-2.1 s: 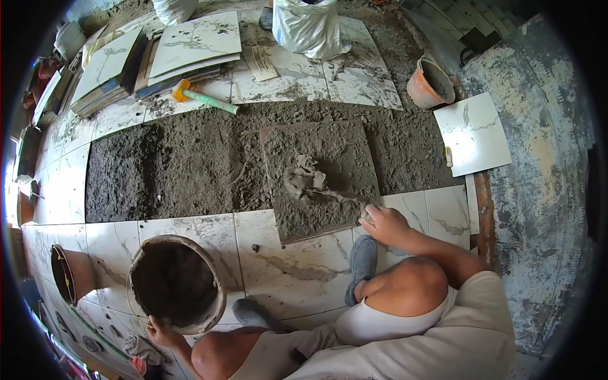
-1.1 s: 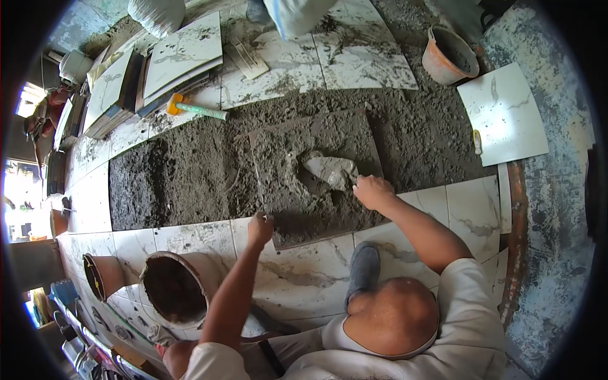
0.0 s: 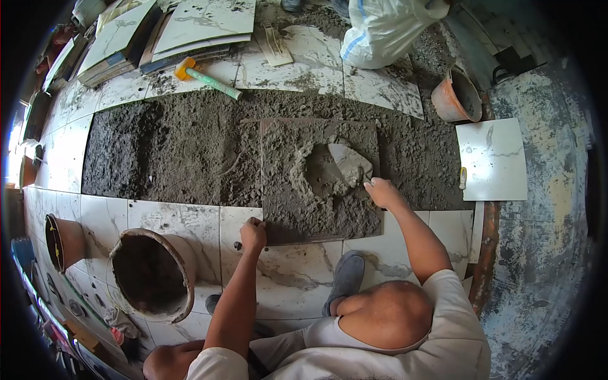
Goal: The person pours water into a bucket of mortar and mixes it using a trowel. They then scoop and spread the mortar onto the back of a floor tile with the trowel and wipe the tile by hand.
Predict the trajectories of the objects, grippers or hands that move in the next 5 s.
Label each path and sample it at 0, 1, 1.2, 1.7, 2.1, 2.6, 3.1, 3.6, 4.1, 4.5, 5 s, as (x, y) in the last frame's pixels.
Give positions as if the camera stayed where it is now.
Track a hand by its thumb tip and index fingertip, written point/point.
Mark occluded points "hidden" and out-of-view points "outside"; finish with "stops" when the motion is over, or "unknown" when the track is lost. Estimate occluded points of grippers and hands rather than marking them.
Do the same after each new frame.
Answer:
trowel with wooden handle: (357, 171) (375, 168) (379, 192) (324, 216) (323, 178) (334, 205) (300, 150) (320, 204) (336, 237) (306, 222) (300, 179)
right hand: (367, 183)/(373, 185) (378, 181)/(380, 188) (384, 204)/(386, 215) (330, 220)/(337, 232) (332, 187)/(340, 198) (349, 212)/(358, 206) (318, 155)/(328, 153) (336, 209)/(348, 214) (348, 244)/(361, 243) (319, 229)/(331, 231) (317, 189)/(328, 186)

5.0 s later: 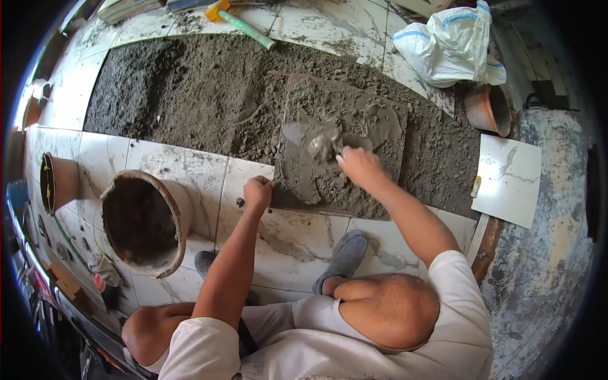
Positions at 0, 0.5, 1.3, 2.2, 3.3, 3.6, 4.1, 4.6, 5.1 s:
trowel with wooden handle: (323, 144) (347, 119) (400, 182) (233, 169) (176, 232) (283, 218) (198, 184) (185, 245) (195, 205)
left hand: (274, 183)/(269, 186) (273, 183)/(269, 186) (272, 183)/(268, 185) (116, 217)/(114, 217) (109, 241)/(114, 245) (107, 240)/(112, 244) (112, 230)/(110, 234) (117, 228)/(115, 229) (115, 228)/(116, 229)
right hand: (339, 158)/(350, 158) (356, 132)/(362, 136) (401, 196)/(401, 206) (260, 211)/(262, 194) (191, 239)/(211, 249) (295, 235)/(325, 233) (215, 195)/(229, 182) (193, 252)/(209, 244) (222, 224)/(227, 219)

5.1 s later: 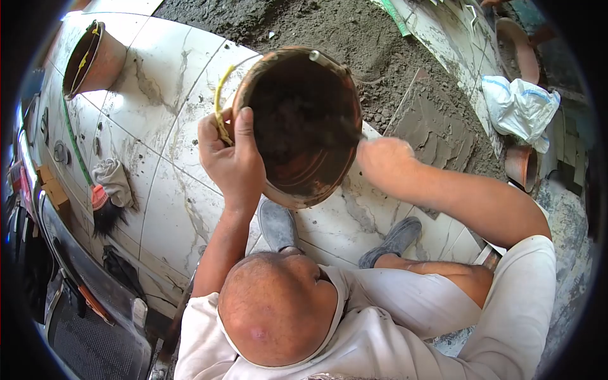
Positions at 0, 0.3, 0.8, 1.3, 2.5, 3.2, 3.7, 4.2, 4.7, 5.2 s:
trowel with wooden handle: (340, 136) (293, 175) (423, 162) (455, 206) (468, 204) (339, 145) (322, 175) (462, 202) (449, 216) (422, 199)
large mortar bucket with yellow handle: (296, 126) (290, 129) (244, 129) (220, 134) (202, 137) (306, 135) (273, 129) (212, 136) (200, 141) (248, 135)
left hand: (250, 112)/(241, 116) (237, 127)/(230, 132) (172, 145)/(176, 145) (167, 146)/(167, 148) (175, 168)/(163, 147) (280, 129)/(266, 141) (207, 139)/(206, 146) (167, 155)/(168, 157) (150, 148)/(138, 156) (393, 161)/(384, 150)
right hand: (371, 167)/(375, 163) (319, 200)/(326, 197) (445, 203)/(448, 189) (448, 228)/(452, 231) (471, 217)/(468, 222) (374, 161)/(375, 152) (366, 213)/(367, 205) (460, 230)/(466, 225) (448, 234)/(447, 238) (418, 214)/(413, 222)

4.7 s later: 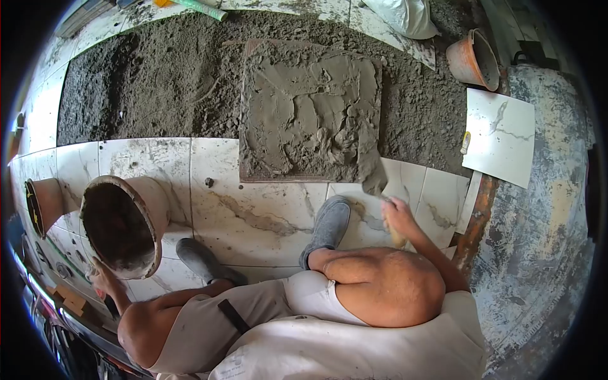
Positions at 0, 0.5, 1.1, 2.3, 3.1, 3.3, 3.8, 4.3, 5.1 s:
trowel with wooden handle: (375, 178) (321, 179) (297, 172) (348, 85) (393, 127) (367, 148) (393, 158) (384, 133) (421, 128)
mortar-covered floor tile: (311, 112) (311, 112) (310, 114) (310, 113) (311, 113) (311, 115) (310, 114) (308, 113) (328, 111)
left hand: (91, 257)/(91, 263) (207, 188)/(202, 178) (238, 174)/(238, 172) (239, 171)/(236, 173) (238, 170)/(235, 173) (238, 171)/(235, 173) (239, 170)/(236, 173) (238, 158)/(237, 171) (254, 167)/(279, 142)
right hand: (381, 201)/(385, 206) (323, 199)/(323, 210) (314, 189)/(323, 185) (357, 102)/(362, 107) (393, 144)/(392, 149) (377, 165)/(382, 162) (394, 177)/(389, 183) (383, 148)/(377, 159) (425, 136)/(414, 137)

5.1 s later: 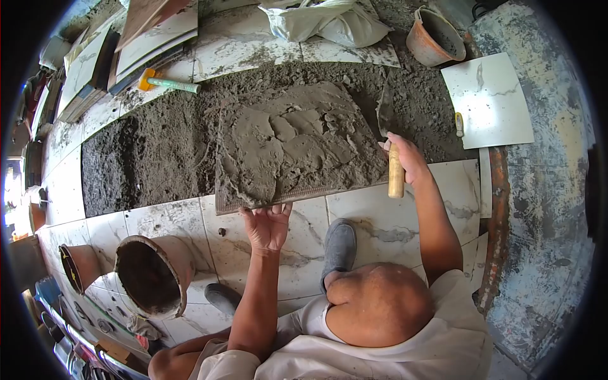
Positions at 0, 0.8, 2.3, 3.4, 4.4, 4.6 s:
trowel with wooden handle: (387, 128) (332, 198) (427, 229) (249, 244) (255, 167) (250, 128)
mortar-covered floor tile: (295, 145) (288, 155) (288, 150) (272, 150) (274, 149) (278, 151)
left hand: (237, 209)/(256, 184) (240, 210)/(263, 173) (241, 209)/(278, 164) (257, 195)/(285, 176) stops
right hand: (391, 134)/(385, 140) (340, 221)/(352, 225) (423, 264)/(426, 255) (262, 252)/(276, 268) (273, 169)/(291, 166) (270, 129)/(288, 133)

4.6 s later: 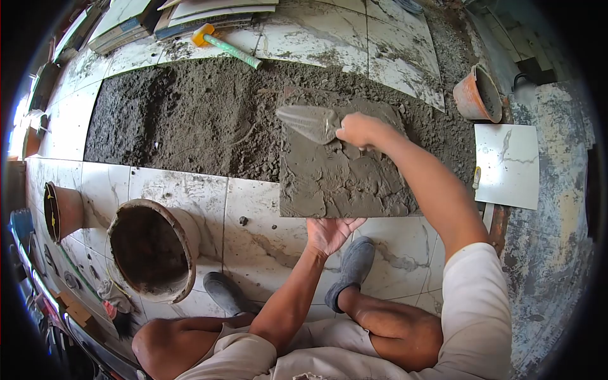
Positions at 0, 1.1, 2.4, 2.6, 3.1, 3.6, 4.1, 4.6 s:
trowel with wooden handle: (321, 126) (402, 163) (418, 222) (437, 229) (430, 201) (400, 217) (418, 172) (403, 133)
mortar-covered floor tile: (347, 160) (354, 162) (358, 163) (359, 164) (361, 165) (361, 164) (350, 161) (341, 160)
right hand: (343, 135)/(357, 144) (412, 177)/(416, 181) (424, 238)/(422, 249) (439, 243)/(439, 254) (438, 215)/(443, 225) (414, 233)/(417, 241) (421, 185)/(420, 193) (409, 144)/(411, 150)

